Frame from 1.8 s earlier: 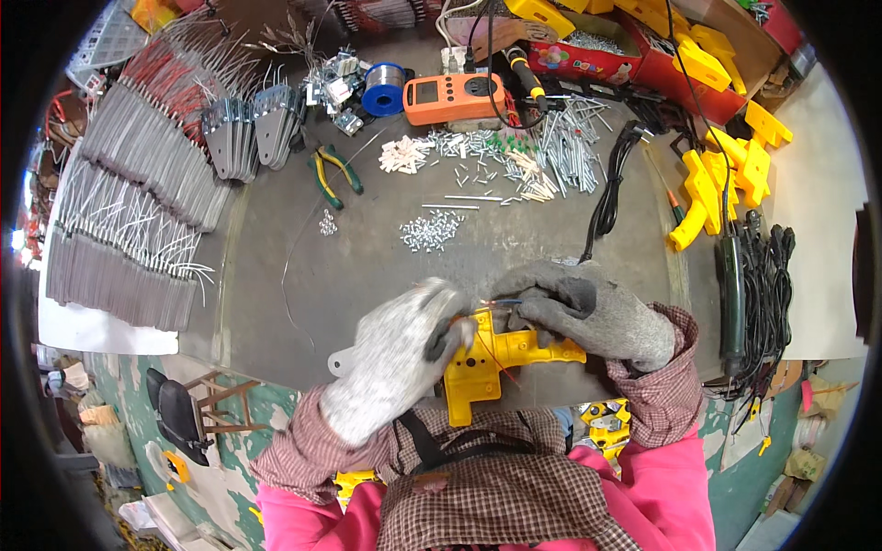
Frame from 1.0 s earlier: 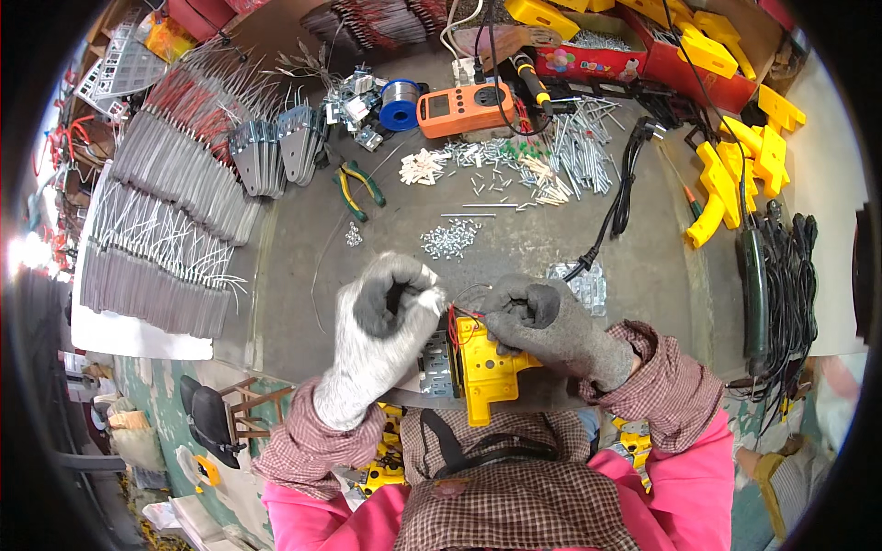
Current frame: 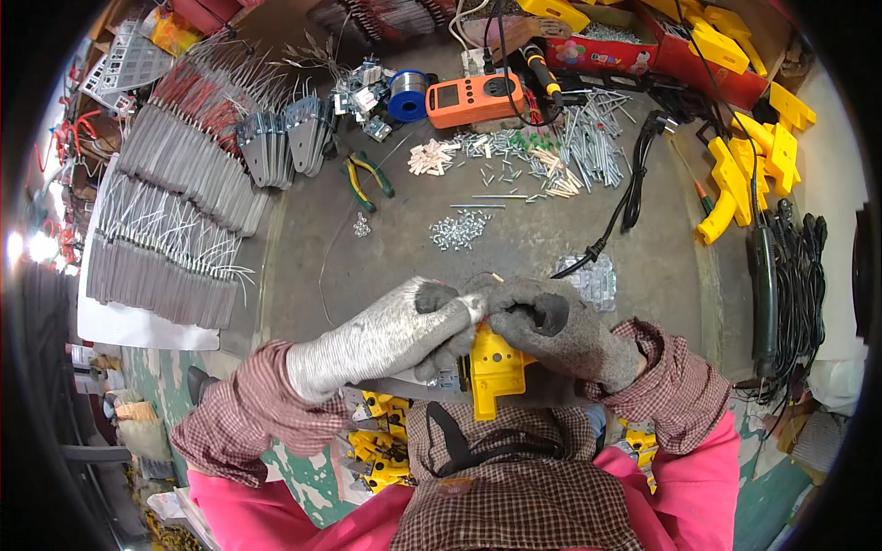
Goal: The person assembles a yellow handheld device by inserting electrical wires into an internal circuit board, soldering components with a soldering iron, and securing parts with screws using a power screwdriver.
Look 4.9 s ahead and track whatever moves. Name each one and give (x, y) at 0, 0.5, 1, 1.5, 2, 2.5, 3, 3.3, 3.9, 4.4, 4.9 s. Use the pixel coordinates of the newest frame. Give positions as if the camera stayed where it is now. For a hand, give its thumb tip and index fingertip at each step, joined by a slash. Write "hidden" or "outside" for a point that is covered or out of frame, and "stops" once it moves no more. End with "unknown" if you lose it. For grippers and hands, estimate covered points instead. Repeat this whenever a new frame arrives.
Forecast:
yellow handheld device with metal plate: (496, 362) (496, 365) (493, 361) (492, 359) (493, 352) (489, 346) (491, 354) (490, 348) (493, 357) (492, 353) (477, 348)
black power cord: (631, 201) (630, 202) (631, 203) (628, 197) (633, 195) (630, 193) (631, 197) (633, 196) (631, 197) (630, 199) (645, 184)
bunch of small white sleeves: (430, 157) (430, 157) (430, 157) (430, 157) (436, 174) (433, 193) (426, 186) stops
left hand: (476, 315)/(456, 344) (489, 336)/(469, 325) (487, 328)/(454, 320) (476, 329)/(454, 314) (436, 217)/(435, 174) (427, 211)/(432, 197) (430, 210)/(426, 195) (448, 327)/(452, 302) (471, 335)/(475, 317) (472, 304)/(470, 299) (434, 296)/(434, 292)
right hand: (502, 322)/(485, 309) (498, 329)/(485, 315) (501, 333)/(496, 321) (492, 339)/(498, 324) (505, 341)/(500, 328) (500, 341)/(495, 329) (496, 331)/(494, 327) (500, 331)/(493, 320) (503, 340)/(486, 308) (499, 323)/(497, 318) (496, 297)/(497, 267)

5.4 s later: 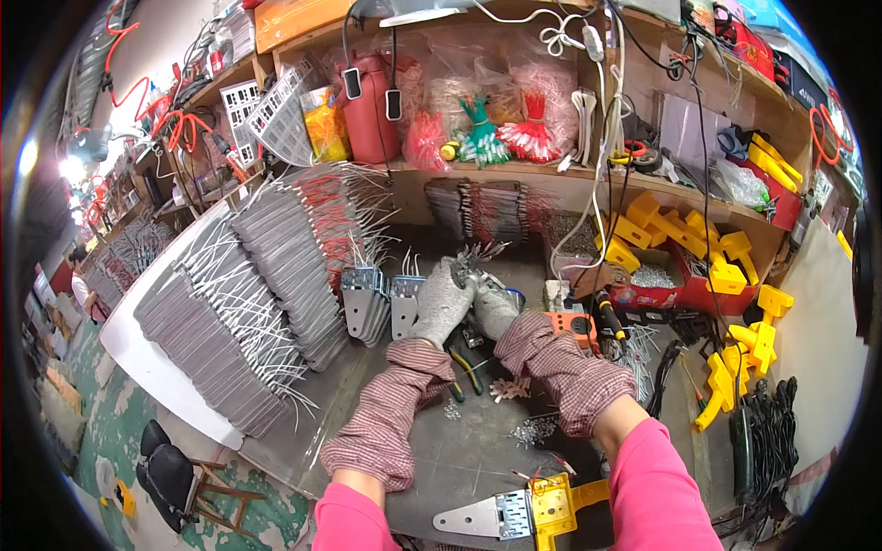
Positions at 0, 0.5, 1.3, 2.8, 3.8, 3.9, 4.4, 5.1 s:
bundle of short gray lead wires: (471, 262) (443, 239) (409, 248) (429, 255) stops
left hand: (467, 274)/(455, 264) (460, 247)/(455, 242) (426, 252)/(425, 254) outside/(504, 540) (525, 542)/(517, 479) (523, 538)/(514, 475) (534, 524)/(522, 468) (525, 526)/(509, 473)
right hand: (460, 306)/(462, 280) (450, 298)/(457, 299) (462, 248)/(461, 242) (629, 542)/(611, 529) (631, 494)/(620, 480) (631, 491)/(620, 478) (633, 480)/(625, 465) (627, 491)/(617, 478)

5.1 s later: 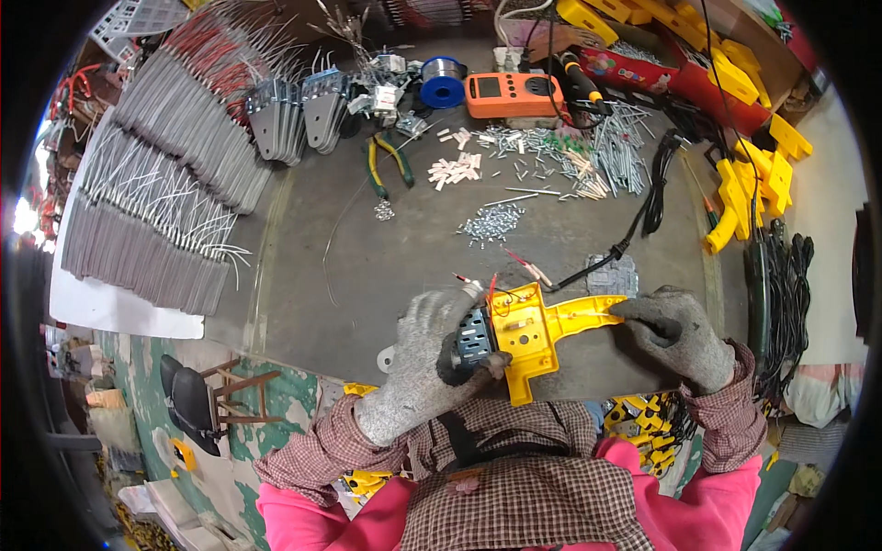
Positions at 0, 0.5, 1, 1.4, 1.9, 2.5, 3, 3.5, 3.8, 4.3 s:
white and metal thermostat switch: hidden hidden hidden hidden hidden hidden hidden (522, 430) (528, 402) (515, 374)
left hand: (502, 366)/(474, 289) (506, 382)/(509, 314) (492, 401)/(484, 301) (491, 400)/(474, 298) (489, 401)/(473, 301) (482, 411)/(484, 323) (490, 425)/(520, 339) (515, 401)/(508, 351) (513, 396)/(506, 351) (519, 399)/(519, 329)
right hand: (633, 329)/(621, 308) (627, 330)/(613, 308) (611, 337)/(599, 314) (613, 336)/(600, 315) (590, 343)/(576, 325) (555, 353)/(547, 327) (518, 407)/(522, 384) (528, 454)/(527, 400) (557, 420)/(556, 368) (535, 399)/(528, 352)

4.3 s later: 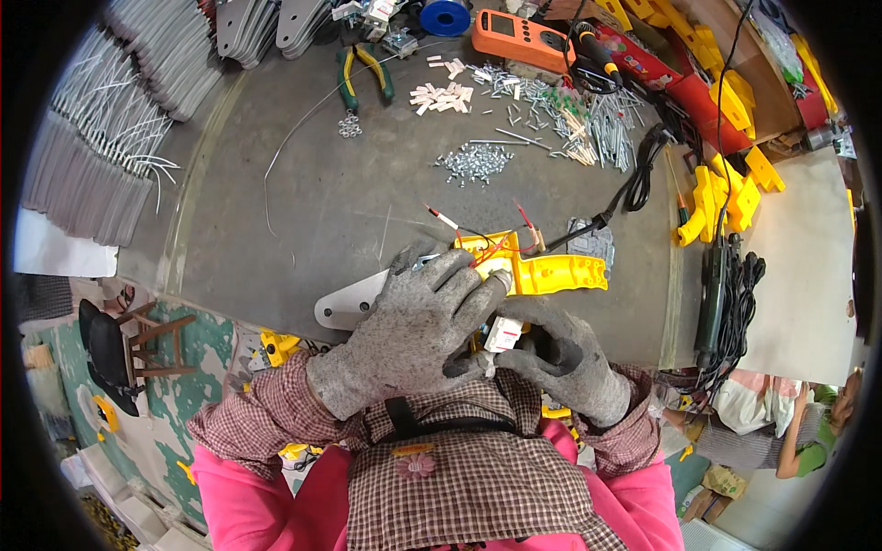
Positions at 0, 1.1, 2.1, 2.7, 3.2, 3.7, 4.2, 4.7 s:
black and yellow soldering iron: (597, 52) (597, 52) (707, 122) (639, 290) (631, 295) (631, 298) (628, 301) (626, 304)
thin length of solder wire: (287, 139) (287, 139) (287, 139) (314, 111) (355, 98) (384, 107) (372, 132) (366, 133)
white and metal thermostat switch: (504, 335) (515, 308) (508, 319) stops
left hand: (486, 364)/(497, 283) (493, 381)/(503, 279) (261, 262)/(282, 232) (279, 254)/(288, 233) (362, 285)/(384, 246) (468, 270)/(495, 208) (469, 269)/(492, 214) (474, 280)/(493, 222)
right hand: (505, 365)/(502, 311) (517, 357)/(489, 332) (683, 124)/(686, 107) (685, 329)/(662, 287) (692, 325)/(674, 302) (677, 326)/(670, 308) (677, 327)/(666, 310) (675, 331)/(664, 316)

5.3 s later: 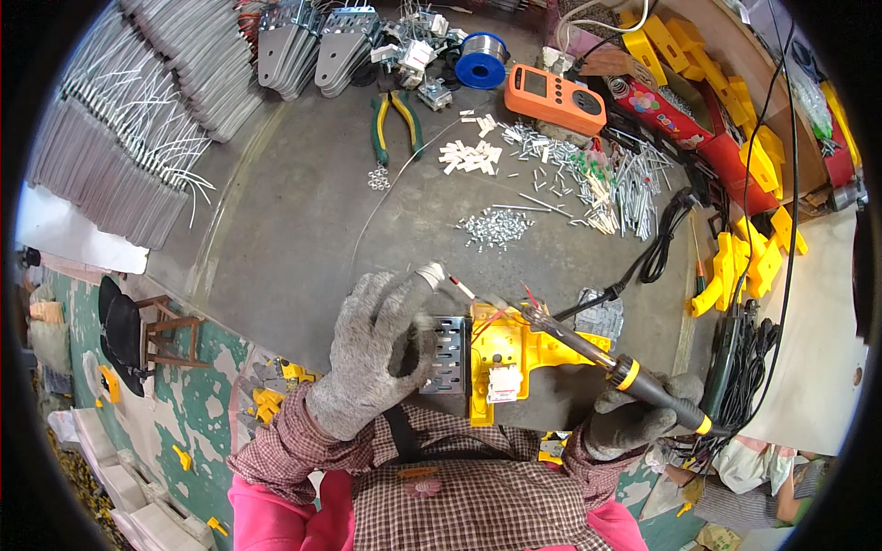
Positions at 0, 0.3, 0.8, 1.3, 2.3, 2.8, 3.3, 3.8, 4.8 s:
black and yellow soldering iron: (624, 372) (580, 354) (575, 349) (574, 345) (620, 357) (617, 355) (616, 354) (609, 358) (606, 357)
thin length of solder wire: (382, 197) (378, 191) (376, 200) (376, 186) (419, 263) (381, 218) (347, 177) stops
left hand: (420, 331)/(430, 265) (429, 319)/(429, 252) (430, 305)/(436, 246) (427, 304)/(434, 243) (448, 385)/(496, 348) (449, 383)/(499, 343) (438, 303)/(441, 279) (452, 366)/(496, 350) (454, 387)/(527, 343)
right hand: (664, 408)/(660, 386) (606, 420)/(627, 375) (621, 400)/(626, 358) (622, 396)/(633, 356) (682, 346)/(656, 342) (678, 344)/(653, 338) (675, 344)/(652, 333) (672, 352)/(644, 340) (667, 346)/(647, 340)

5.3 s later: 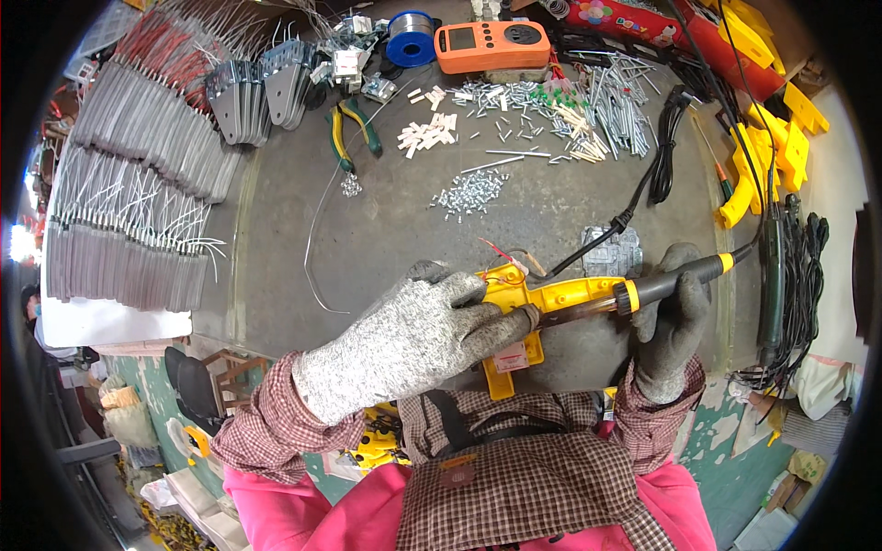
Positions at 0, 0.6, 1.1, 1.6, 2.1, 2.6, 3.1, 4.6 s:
black and yellow soldering iron: (627, 296) (650, 295) (640, 298) (635, 299) (643, 298) (641, 297) stops
thin length of solder wire: (324, 196) (324, 196) (324, 196) (324, 196) (324, 196) (324, 196) (324, 196) (371, 181)
left hand: (477, 354)/(528, 317) (478, 354)/(530, 315) (482, 355)/(531, 317) (481, 351)/(528, 317) (484, 351)/(532, 316) (482, 351)/(535, 312) (484, 348)/(535, 305) (380, 371)/(412, 328)
right hand: (693, 272)/(661, 270) (715, 271)/(689, 269) (705, 270)/(681, 269) (699, 269)/(676, 270) (708, 273)/(676, 268) (707, 274)/(677, 269) (708, 273)/(676, 268) (704, 266)/(677, 264)

